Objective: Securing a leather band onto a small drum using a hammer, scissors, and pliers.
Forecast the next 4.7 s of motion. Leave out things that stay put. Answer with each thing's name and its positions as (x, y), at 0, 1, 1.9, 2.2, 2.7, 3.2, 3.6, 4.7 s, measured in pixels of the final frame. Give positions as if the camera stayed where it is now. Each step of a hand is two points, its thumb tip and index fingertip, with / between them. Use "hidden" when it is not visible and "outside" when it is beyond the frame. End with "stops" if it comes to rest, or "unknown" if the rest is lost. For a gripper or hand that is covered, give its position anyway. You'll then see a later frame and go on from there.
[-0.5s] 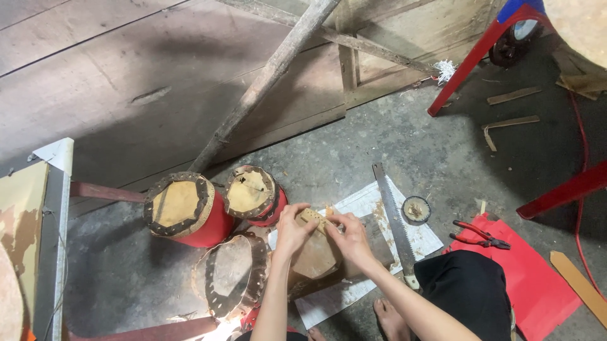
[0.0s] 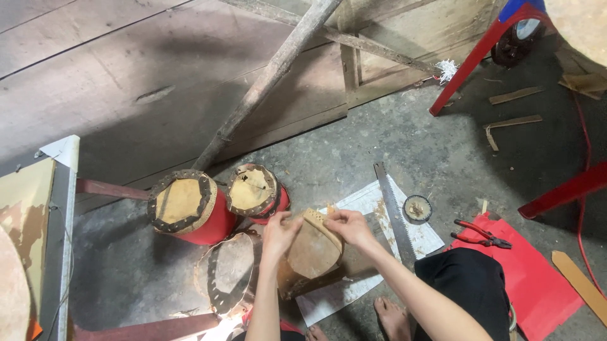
left hand: (303, 221)/(292, 215) (288, 220)/(288, 214) (290, 222)/(289, 219) (289, 222)/(288, 220) (289, 222)/(287, 220) (289, 223)/(287, 221) (288, 223)/(286, 220) (323, 219)/(323, 214)

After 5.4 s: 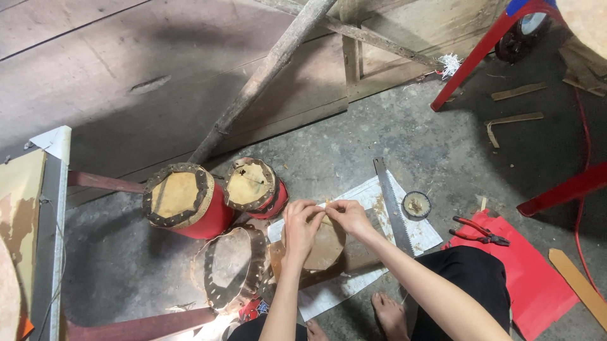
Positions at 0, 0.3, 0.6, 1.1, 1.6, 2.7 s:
thin tan leather band: (328, 210) (328, 210) (327, 210) (327, 209) (327, 210) (326, 223)
right hand: (327, 214)/(326, 212) (326, 213)/(325, 211) (327, 213)/(326, 211) (326, 212)/(325, 212) (330, 212)/(327, 211) (453, 290)/(463, 287)

